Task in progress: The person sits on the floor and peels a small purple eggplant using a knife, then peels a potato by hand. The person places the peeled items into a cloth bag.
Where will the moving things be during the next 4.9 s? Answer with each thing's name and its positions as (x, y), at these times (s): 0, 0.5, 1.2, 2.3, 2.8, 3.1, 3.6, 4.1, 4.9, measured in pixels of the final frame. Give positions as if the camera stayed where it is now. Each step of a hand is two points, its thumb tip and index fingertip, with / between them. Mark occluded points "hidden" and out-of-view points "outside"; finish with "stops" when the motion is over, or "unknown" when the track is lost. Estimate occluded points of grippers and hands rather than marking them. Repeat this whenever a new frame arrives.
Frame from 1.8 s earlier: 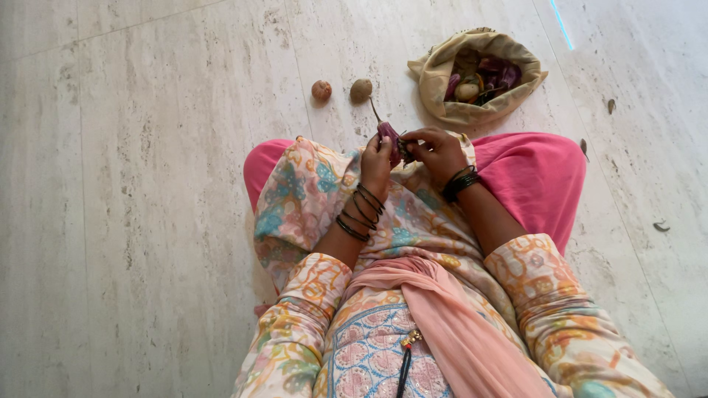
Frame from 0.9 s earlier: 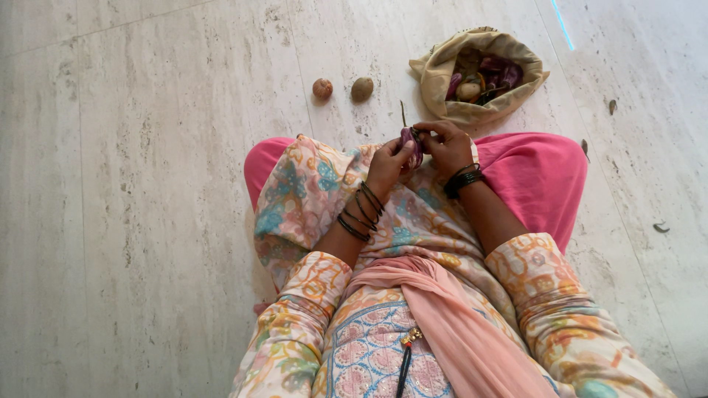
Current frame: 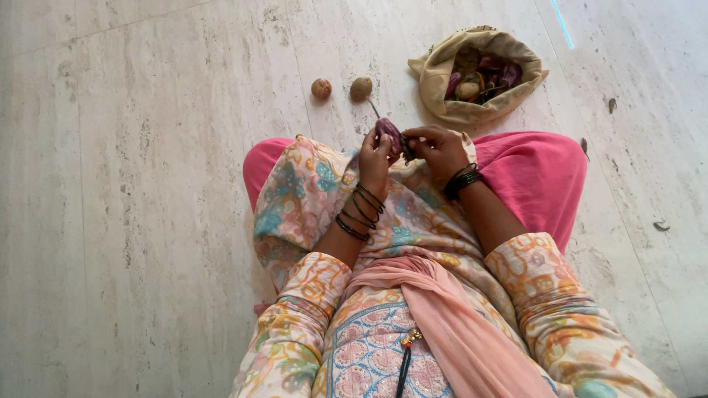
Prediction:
small purple striped eggplant: (388, 137) (399, 141) (384, 137) (395, 139) (411, 147) (382, 135) (393, 137) (406, 144) (388, 137)
small dark green bundle of leaves: (407, 148) (415, 143) (405, 151) (409, 146) (422, 138) (400, 153) (408, 146) (419, 141) (405, 150)
left hand: (387, 135)/(388, 126) (396, 137)/(397, 129) (382, 133)/(385, 128) (389, 136)/(394, 131) (406, 143)/(409, 139) (380, 133)/(379, 123) (387, 136)/(390, 127) (401, 141)/(406, 136) (386, 133)/(393, 135)
right hand: (411, 142)/(405, 132) (417, 138)/(411, 128) (410, 146)/(403, 135) (414, 142)/(410, 131) (422, 136)/(419, 125) (406, 150)/(401, 140) (412, 142)/(407, 132) (420, 138)/(416, 128) (410, 146)/(405, 135)

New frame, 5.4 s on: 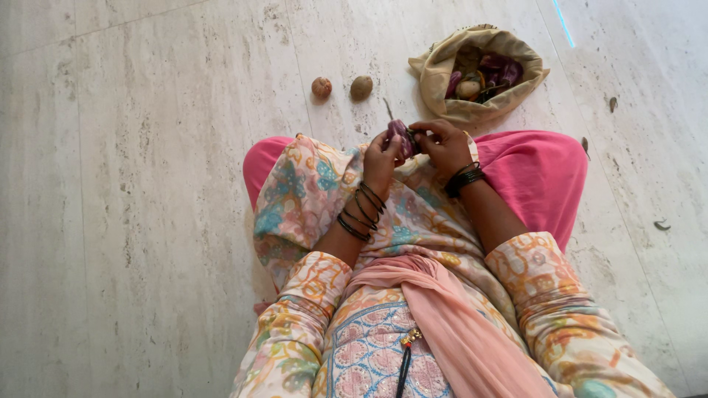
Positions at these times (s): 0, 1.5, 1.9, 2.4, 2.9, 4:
left hand: (397, 136)/(401, 132) (387, 133)/(395, 131) (384, 133)/(390, 129) (392, 134)/(399, 131) (402, 139)/(405, 134) (405, 139)/(411, 144)

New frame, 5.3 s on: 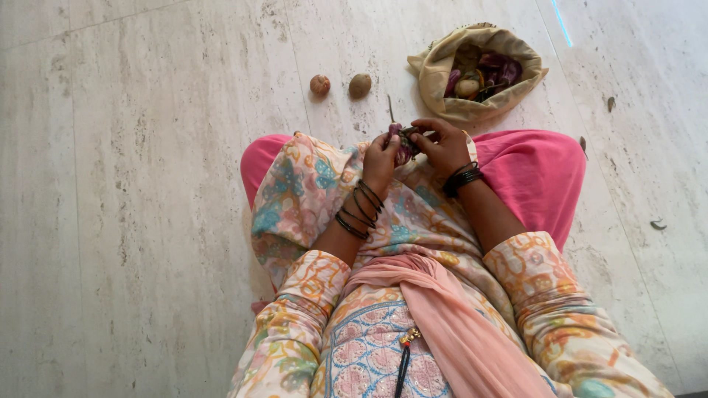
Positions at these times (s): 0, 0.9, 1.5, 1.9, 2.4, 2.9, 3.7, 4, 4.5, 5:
small purple striped eggplant: (398, 143) (384, 137) (366, 113) (358, 32) (350, 38) (347, 38) (334, 35) stops
small dark green bundle of leaves: (409, 139) (402, 146) (394, 149) (396, 144) (400, 153) (399, 155) hidden hidden (447, 89) (429, 136)
pale yellow potato: (466, 88) (466, 88) (466, 88) (466, 88) (466, 88) (466, 88) hidden hidden (429, 85) (411, 136)
left hand: (395, 135)/(402, 135) (385, 131)/(391, 136) (362, 105)/(366, 103) (353, 27)/(356, 14) (355, 52)/(350, 36) (358, 68)/(346, 43) (380, 69)/(360, 49) (389, 76)/(370, 60) (400, 98)/(402, 92) (400, 121)/(411, 124)
right hand: (413, 138)/(413, 125) (408, 145)/(407, 131) (401, 147)/(398, 134) (403, 144)/(400, 131) (406, 151)/(402, 136) (407, 154)/(403, 140) (472, 86)/(474, 74) (474, 85)/(473, 68) (421, 98)/(437, 77) (426, 125)/(426, 118)

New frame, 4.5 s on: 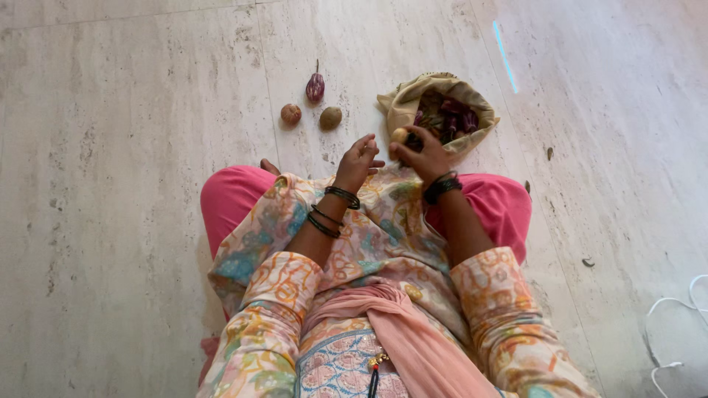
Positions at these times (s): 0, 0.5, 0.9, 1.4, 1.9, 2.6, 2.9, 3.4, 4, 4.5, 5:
small dark green bundle of leaves: (414, 142) (397, 180) (375, 177) (378, 163) (375, 161) (375, 166) (378, 166) (391, 165) (391, 166) (381, 166) (379, 164)
pale yellow potato: (399, 136) (380, 178) (368, 172) (378, 176) (371, 165) (371, 168) (373, 169) (388, 176) (391, 180) (375, 172) (372, 158)
left hand: (373, 144)/(374, 138) (371, 163)/(380, 167) (367, 161)/(372, 162) (374, 164)/(375, 164) (364, 154)/(373, 156) (367, 159)/(373, 156) (369, 160)/(372, 155) (382, 163)/(386, 161) (383, 167)/(385, 165) (372, 162)/(376, 158) (368, 150)/(375, 147)
right hand: (392, 146)/(406, 130) (395, 170)/(395, 163) (380, 172)/(379, 161) (389, 168)/(381, 162) (381, 171)/(378, 160) (383, 172)/(380, 161) (386, 166)/(382, 156) (395, 165)/(392, 157) (397, 167)/(394, 159) (388, 166)/(385, 158) (387, 166)/(384, 156)

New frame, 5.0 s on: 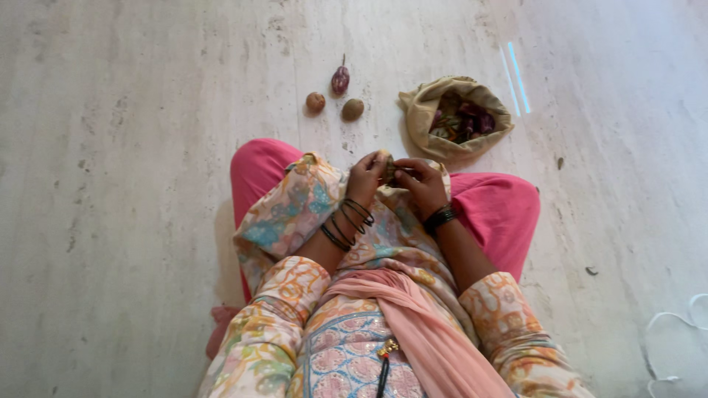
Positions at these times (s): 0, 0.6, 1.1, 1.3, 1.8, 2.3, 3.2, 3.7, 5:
small dark green bundle of leaves: (391, 170) (402, 171) (405, 168) (391, 173) (399, 174) (392, 173) (397, 172) (396, 173) (390, 173)
pale yellow potato: (383, 164) (391, 174) (396, 183) (377, 167) (388, 175) (382, 179) (390, 179) (388, 178) (380, 172)
left hand: (381, 156)/(387, 153) (387, 168)/(392, 164) (394, 175)/(397, 172) (377, 161)/(381, 158) (386, 166)/(390, 163) (381, 166)/(384, 164) (387, 166)/(392, 164) (383, 166)/(389, 162) (379, 166)/(380, 157)

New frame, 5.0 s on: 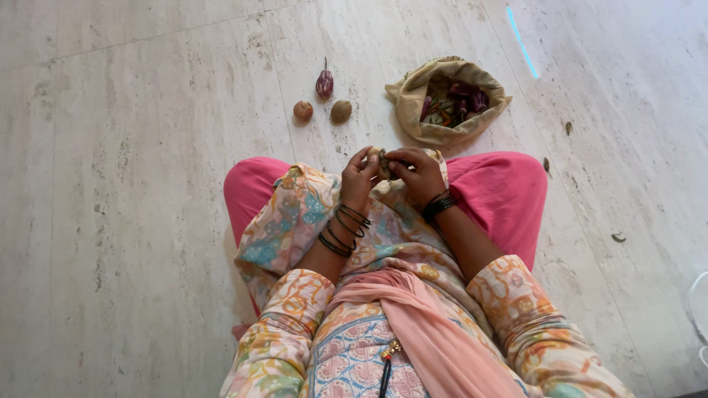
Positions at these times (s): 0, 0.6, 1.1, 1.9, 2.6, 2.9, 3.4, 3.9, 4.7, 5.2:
pale yellow potato: (376, 163) (387, 169) (381, 169) (378, 170) (370, 158) (367, 158) (366, 158) (377, 152) (388, 164) (391, 167)
left hand: (373, 157)/(374, 147) (382, 161)/(385, 155) (375, 160)/(378, 152) (374, 161)/(376, 156) (372, 153)/(367, 151) (370, 152)/(361, 150) (369, 153)/(361, 150) (376, 153)/(375, 145) (381, 154)/(384, 151) (386, 160)/(387, 153)

